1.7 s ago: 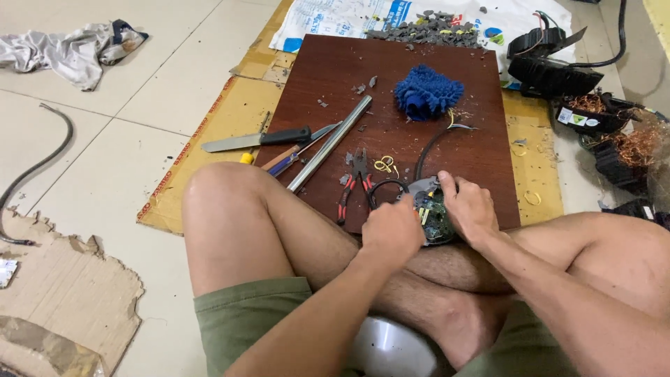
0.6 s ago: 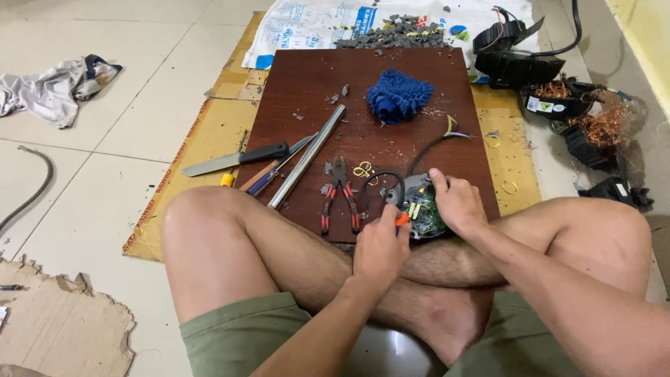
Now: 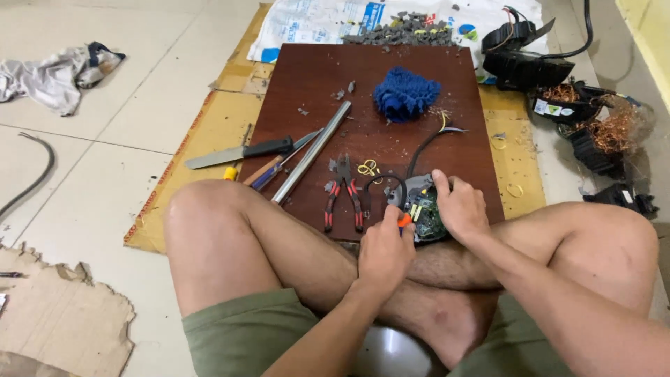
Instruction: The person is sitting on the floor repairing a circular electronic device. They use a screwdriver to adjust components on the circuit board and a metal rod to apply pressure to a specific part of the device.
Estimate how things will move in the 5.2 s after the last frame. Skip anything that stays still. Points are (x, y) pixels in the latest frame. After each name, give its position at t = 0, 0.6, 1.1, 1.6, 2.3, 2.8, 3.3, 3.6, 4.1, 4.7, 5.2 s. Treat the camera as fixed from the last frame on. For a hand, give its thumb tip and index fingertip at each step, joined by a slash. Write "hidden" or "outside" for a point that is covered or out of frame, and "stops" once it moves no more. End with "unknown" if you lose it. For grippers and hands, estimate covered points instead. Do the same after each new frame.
round motor housing with circuit board and cable: (422, 209) (423, 204) (425, 208) (427, 210) (429, 207) (432, 207) (423, 208) (424, 213) (409, 214) stops
orange and blue screwdriver: (404, 220) (403, 213) (402, 216) (402, 216) (403, 219) (404, 217) (399, 221) (396, 227) hidden hidden (388, 224)
left hand: (409, 227)/(402, 221) (406, 217)/(398, 213) (399, 212)/(397, 210) (396, 210)/(395, 208) (398, 216)/(395, 214) (401, 217)/(396, 215) (402, 226)/(398, 221) (396, 233)/(393, 228) (384, 233)/(385, 230) (388, 222)/(385, 217) (388, 236)/(376, 230)
right hand: (435, 171)/(447, 181) (418, 216)/(425, 208) (424, 202)/(431, 207) (423, 200)/(431, 207) (435, 196)/(438, 203) (429, 199)/(433, 203) (422, 208)/(437, 191) (438, 207)/(448, 190) (419, 217)/(420, 184) (420, 218)/(425, 182) (422, 220)/(415, 183)

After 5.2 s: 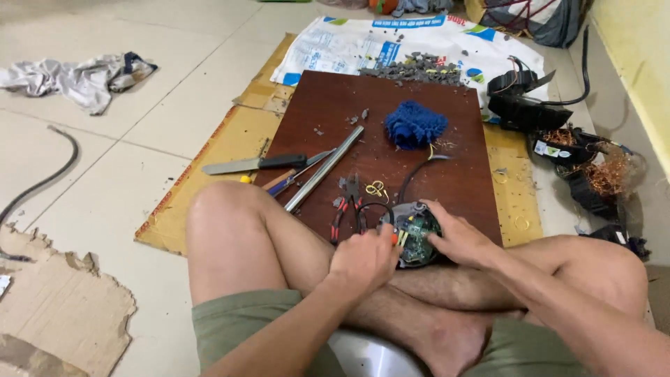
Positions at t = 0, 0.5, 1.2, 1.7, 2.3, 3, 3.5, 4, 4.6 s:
round motor housing with circuit board and cable: (415, 232) (416, 229) (412, 224) (409, 231) (415, 233) (429, 216) (426, 221) (420, 231) (429, 219)
orange and blue screwdriver: (394, 239) (389, 232) (385, 228) (394, 229) (389, 228) (383, 226) (393, 222) (395, 237) hidden
left hand: (393, 250)/(382, 244) (389, 243)/(376, 237) (388, 228)/(378, 233) (403, 234)/(385, 236) (394, 238)/(385, 238) (382, 230)/(380, 225) (395, 227)/(392, 220) (394, 232)/(380, 239) (320, 183)/(312, 184)
right hand: (426, 237)/(421, 202) (433, 232)/(427, 198) (429, 228)/(425, 196) (427, 234)/(421, 203) (431, 231)/(427, 208) (453, 222)/(462, 212) (449, 217)/(444, 200) (432, 196)/(440, 209) (455, 195)/(458, 206)

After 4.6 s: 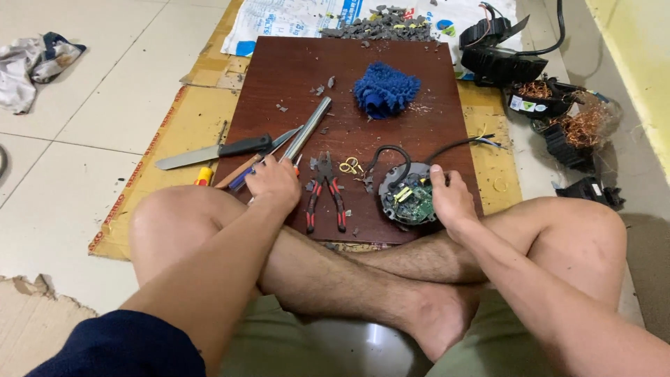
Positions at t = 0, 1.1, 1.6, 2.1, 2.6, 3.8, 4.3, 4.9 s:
round motor housing with circuit board and cable: (409, 196) (410, 205) (400, 213) (399, 214) (393, 221) (399, 214) (400, 210) (398, 206)
long flat screwdriver with dark blue handle: (253, 170) (317, 212) (328, 226) (334, 218) (336, 225) (333, 211) (331, 208) (326, 191)
left hand: (289, 166)/(281, 168) (327, 200)/(315, 205) (338, 214)/(312, 213) (344, 209)/(341, 214) (339, 217)/(341, 226) (333, 195)/(317, 200) (333, 197)/(319, 202) (337, 175)/(321, 191)
right hand: (435, 169)/(439, 179) (427, 172)/(433, 177) (414, 179)/(414, 183) (411, 181)/(414, 183) (387, 184)/(398, 186) (400, 173)/(403, 180) (403, 171)/(407, 179) (405, 171)/(419, 178)

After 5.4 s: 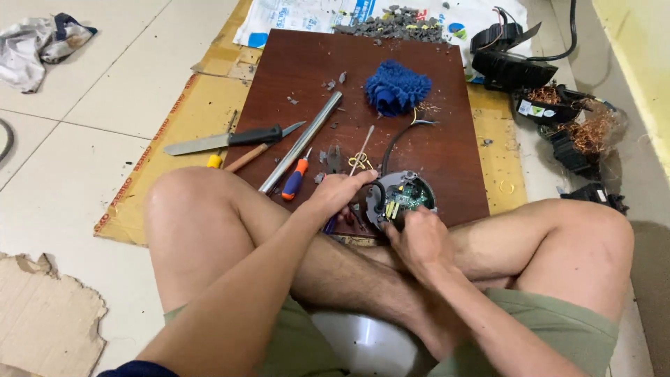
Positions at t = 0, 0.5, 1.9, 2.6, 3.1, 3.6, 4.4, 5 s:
long flat screwdriver with dark blue handle: (348, 180) (356, 179) (379, 194) stops
small yellow component: (393, 210) (396, 207) (405, 203) (406, 204) (410, 213) (407, 208) (419, 199) (419, 192)
left hand: (376, 180)/(358, 193) (380, 176)/(362, 187) (389, 211)/(375, 186) (387, 202)/(377, 187) (386, 202)/(378, 191) (392, 207)/(377, 190) stops
right hand: (386, 229)/(400, 232) (396, 222)/(405, 225) (395, 204)/(401, 215) (407, 209)/(408, 213) (409, 228)/(403, 212) (407, 216)/(406, 208) (409, 201)/(413, 196) (415, 188)/(423, 188)

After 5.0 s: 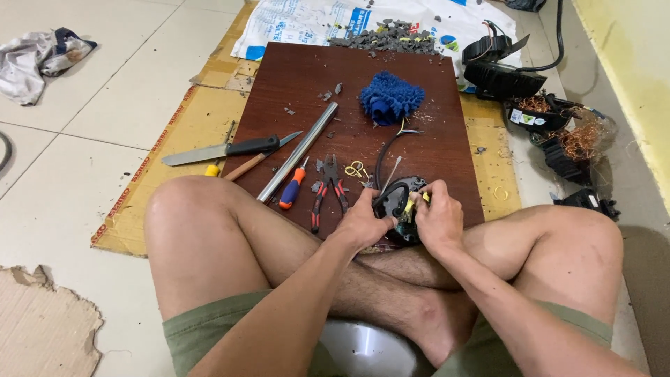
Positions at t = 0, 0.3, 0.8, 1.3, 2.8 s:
long flat screwdriver with dark blue handle: (377, 200) (381, 200) (373, 205) (376, 196) (360, 183)
small yellow component: (418, 200) (422, 198) (417, 202) hidden (467, 176)
left hand: (393, 218)/(380, 196) (395, 218)/(382, 195) (391, 220)/(372, 198) (400, 215)/(377, 196) (367, 196)/(364, 187)
right hand: (414, 196)/(422, 196) (421, 193)/(431, 195) (407, 216)/(413, 199) (412, 205)/(414, 200) (427, 206)/(435, 197)

